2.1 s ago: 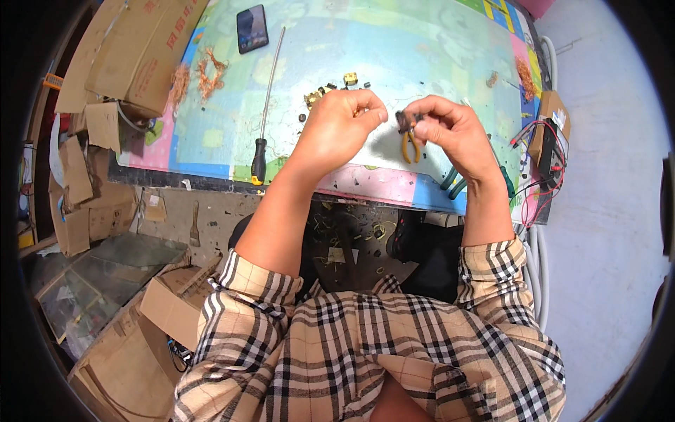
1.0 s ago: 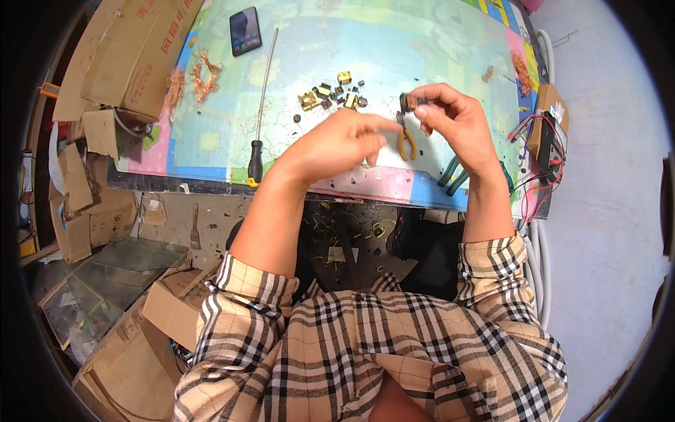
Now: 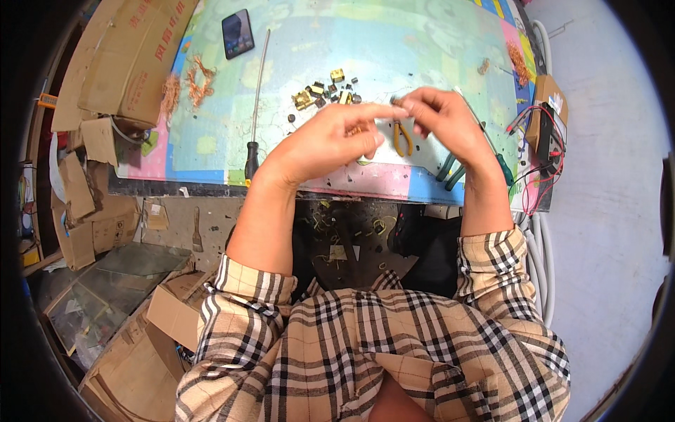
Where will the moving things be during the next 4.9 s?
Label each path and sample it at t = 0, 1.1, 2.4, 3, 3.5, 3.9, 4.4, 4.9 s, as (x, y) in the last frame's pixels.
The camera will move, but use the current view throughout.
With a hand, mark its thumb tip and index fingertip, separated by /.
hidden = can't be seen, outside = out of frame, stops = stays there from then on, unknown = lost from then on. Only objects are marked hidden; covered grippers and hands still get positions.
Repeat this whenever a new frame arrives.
small black transformer bobbin with copper winding: (399, 102) (402, 108) (391, 97) (390, 93) (388, 94) (384, 95) stops
left hand: (386, 140)/(403, 114) (384, 142)/(401, 120) (380, 114)/(377, 100) (376, 105)/(376, 106) (370, 98)/(369, 90) (367, 97)/(364, 96) (363, 101)/(365, 101) (367, 102)/(368, 105)
right hand: (405, 104)/(401, 108) (411, 99)/(402, 107) (402, 103)/(399, 86) (409, 85)/(396, 94) (408, 84)/(396, 98) (399, 89)/(392, 98) (396, 91)/(393, 96) (394, 95)/(390, 96)

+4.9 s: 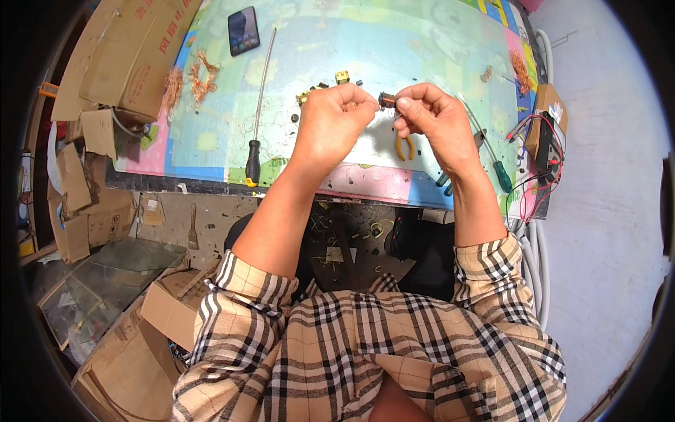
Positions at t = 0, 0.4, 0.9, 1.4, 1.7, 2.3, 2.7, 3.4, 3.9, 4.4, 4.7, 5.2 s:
small black transformer bobbin with copper winding: (388, 100) (388, 96) (390, 97) (387, 97) (387, 97) (405, 93) (401, 98) (394, 104) (378, 95) (385, 90) (382, 93) (392, 92)
left hand: (375, 106)/(375, 108) (372, 103)/(371, 108) (370, 103)/(365, 109) (367, 102)/(367, 110) (368, 103)/(369, 111) (371, 96)/(368, 101) (377, 96)/(376, 97) (390, 96)/(388, 99) (376, 88)/(369, 96) (379, 96)/(379, 100) (379, 96)/(377, 102) (333, 78)/(331, 82)
right hand: (401, 99)/(397, 100) (392, 105)/(400, 97) (386, 109)/(404, 98) (387, 110)/(402, 98) (390, 108)/(404, 99) (423, 90)/(404, 96) (419, 93)/(397, 99) (409, 95)/(387, 104) (384, 109)/(385, 104) (389, 107)/(388, 102) (387, 108)/(386, 105) (408, 97)/(392, 104)

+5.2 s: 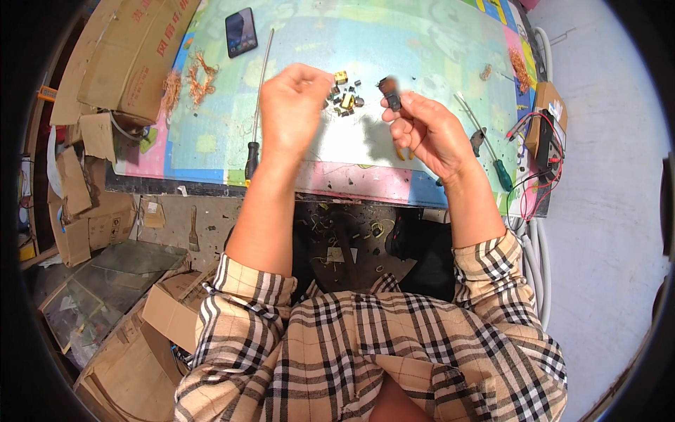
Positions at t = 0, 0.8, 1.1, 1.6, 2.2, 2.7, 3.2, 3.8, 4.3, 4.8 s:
small black transformer bobbin with copper winding: (390, 92) (404, 86) (395, 92) (383, 98) (383, 97) (382, 94) (381, 98) (383, 100) (381, 107) (384, 107)
left hand: (331, 78)/(328, 82) (328, 84)/(324, 78) (375, 92)/(373, 87) (362, 94)/(362, 98) (364, 93)/(363, 99) (367, 92)/(370, 82) (369, 99)/(371, 90) (366, 98)/(371, 92) (365, 101)/(368, 95) (352, 95)/(357, 98)
right hand: (406, 96)/(390, 103) (415, 91)/(400, 92) (414, 95)/(393, 100) (404, 100)/(387, 108) (394, 104)/(381, 110) (393, 102)/(383, 112) (385, 111)/(380, 122) (393, 107)/(383, 121) (390, 116)/(383, 127) (389, 117)/(379, 125)

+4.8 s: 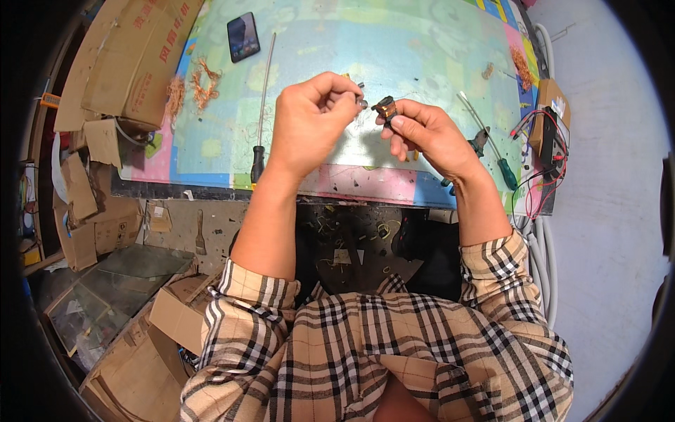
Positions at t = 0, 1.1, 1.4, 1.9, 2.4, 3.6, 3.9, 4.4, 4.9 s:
left hand: (354, 97)/(359, 101) (358, 107)/(360, 108) (359, 103)/(361, 97) (365, 109)/(365, 102) (361, 108)/(362, 104) (361, 107)/(362, 102) stops
right hand: (392, 118)/(382, 126) (389, 118)/(385, 128) (388, 120)/(388, 128) (384, 127)/(392, 131) (384, 127)/(388, 131) (382, 130)/(391, 116) (383, 127)/(393, 113) (386, 119)/(394, 104) (382, 122)/(391, 106)

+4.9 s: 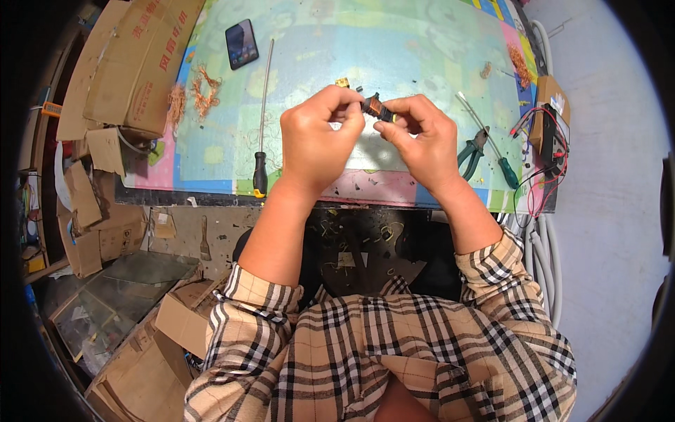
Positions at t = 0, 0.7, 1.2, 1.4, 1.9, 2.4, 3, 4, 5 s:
small black transformer bobbin with copper winding: (376, 108) (376, 112) (375, 113) (372, 114) (374, 108) (374, 107) (374, 109) (368, 113) (358, 131)
left hand: (356, 107)/(357, 107) (365, 115)/(367, 95) (355, 110)/(356, 109) (354, 107)/(353, 109) (358, 105)/(358, 99) (356, 110)/(357, 102) (358, 109)/(359, 101) (357, 111)/(357, 107) (366, 136)/(371, 136)
right hand: (380, 125)/(387, 110) (383, 120)/(386, 102) (384, 122)/(386, 102) (383, 125)/(384, 107) (378, 128)/(383, 112) (379, 125)/(379, 113) (379, 121)/(375, 117) (377, 124)/(374, 127) (485, 146)/(490, 138)

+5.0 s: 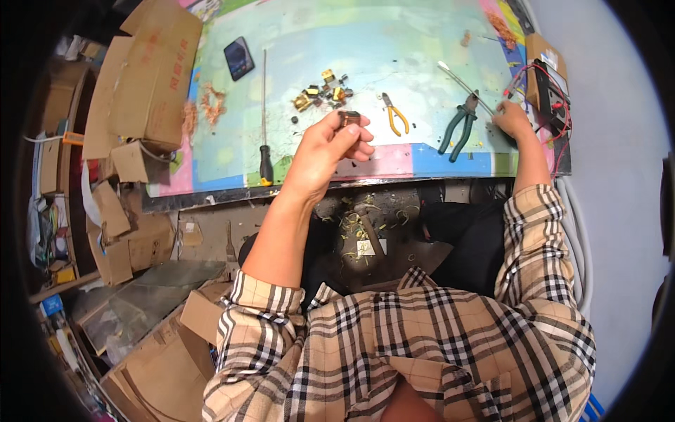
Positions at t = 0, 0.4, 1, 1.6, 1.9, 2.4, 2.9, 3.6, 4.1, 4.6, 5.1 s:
small black transformer bobbin with copper winding: (349, 119) (351, 124) (346, 159) (344, 160) (346, 159) (351, 159) (350, 155) (349, 155) (350, 155) (355, 154) (356, 154)
long green-handled screwdriver: (479, 99) (479, 101) (428, 171) (401, 203) (399, 204) (413, 187) (393, 198) (400, 193) (404, 190) (394, 177) (440, 148)
left hand: (357, 123)/(365, 122) (359, 129)/(365, 130) (348, 165)/(343, 155) (345, 166)/(340, 157) (346, 165)/(342, 157) (349, 165)/(348, 159) (351, 160)/(347, 158) (350, 160)/(346, 155) (351, 160)/(347, 154) (356, 160)/(352, 155) (354, 158)/(352, 151)
right hand: (494, 117)/(499, 108) (495, 128)/(503, 120) (444, 198)/(438, 188) (431, 247)/(424, 220) (432, 245)/(422, 219) (456, 220)/(438, 196) (432, 245)/(410, 213) (436, 230)/(424, 205) (441, 225)/(427, 200) (431, 214)/(414, 187) (461, 181)/(459, 155)

